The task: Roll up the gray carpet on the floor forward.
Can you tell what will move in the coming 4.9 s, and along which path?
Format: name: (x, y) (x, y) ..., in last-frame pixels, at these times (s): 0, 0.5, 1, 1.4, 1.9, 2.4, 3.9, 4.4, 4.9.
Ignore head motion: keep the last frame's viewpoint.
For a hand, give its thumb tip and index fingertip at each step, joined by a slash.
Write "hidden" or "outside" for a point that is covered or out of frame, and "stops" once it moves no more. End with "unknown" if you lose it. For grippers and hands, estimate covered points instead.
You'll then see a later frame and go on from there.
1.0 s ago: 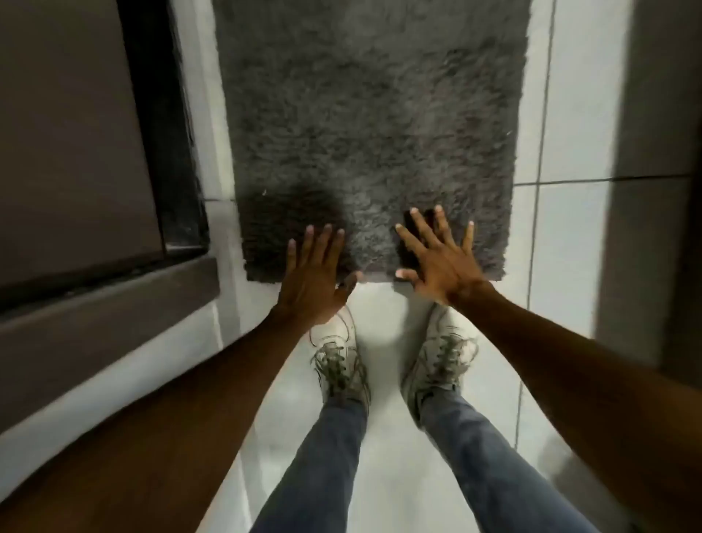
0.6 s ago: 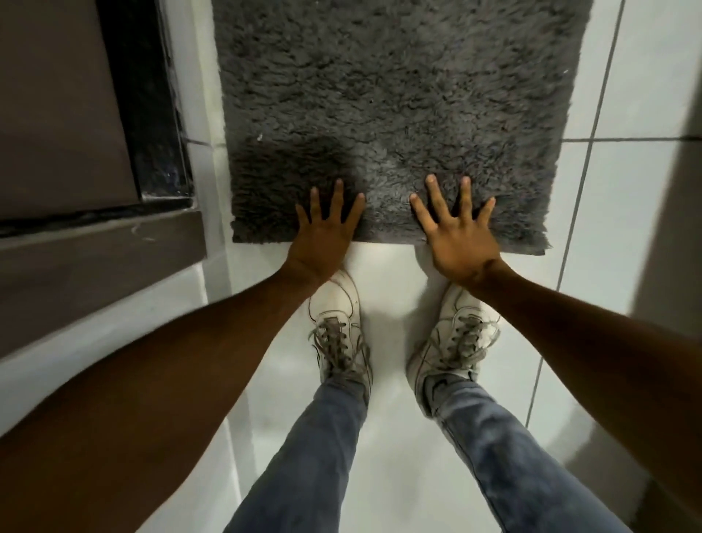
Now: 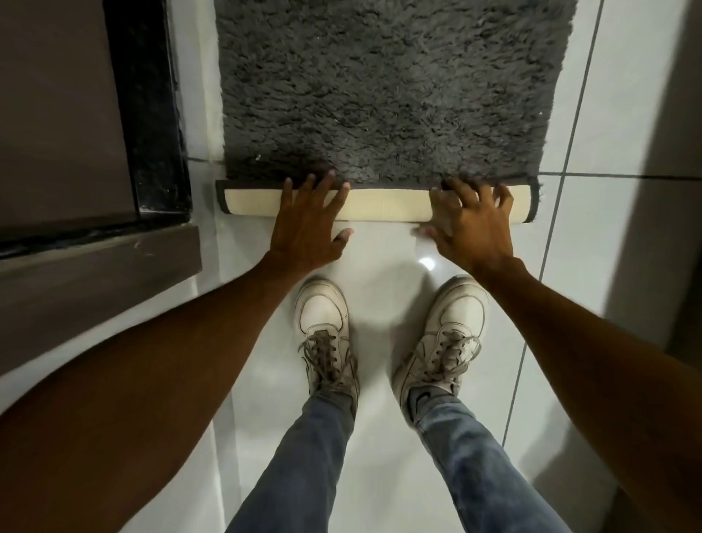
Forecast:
gray shaggy carpet with cream backing: (386, 112) (392, 109) (391, 113) (396, 106) (407, 94) (402, 92) (418, 111) (422, 107) (422, 150)
left hand: (342, 225)/(339, 184) (333, 209)/(342, 190) (383, 216)/(370, 163) (360, 204)/(370, 161) (360, 214)/(376, 192) (382, 195)/(386, 143) (398, 227)/(398, 175) (411, 155)/(404, 122) (393, 200)/(401, 145)
right hand: (431, 227)/(441, 193) (452, 215)/(448, 198) (403, 213)/(420, 168) (419, 198)/(422, 169) (456, 205)/(445, 189) (413, 186)/(429, 142) (431, 230)/(433, 181) (458, 158)/(454, 128) (432, 217)/(450, 152)

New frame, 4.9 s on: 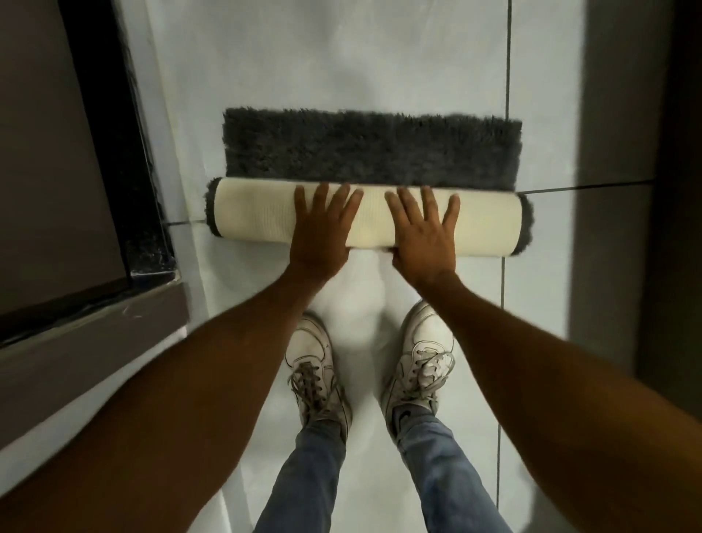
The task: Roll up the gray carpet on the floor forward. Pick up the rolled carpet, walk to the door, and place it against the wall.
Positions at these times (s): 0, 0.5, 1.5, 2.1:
gray shaggy carpet with cream backing: (371, 192) (380, 225) hidden hidden
left hand: (352, 239)/(351, 191) (363, 250)/(367, 184) unknown
right hand: (390, 249)/(395, 192) (404, 251)/(402, 219) unknown

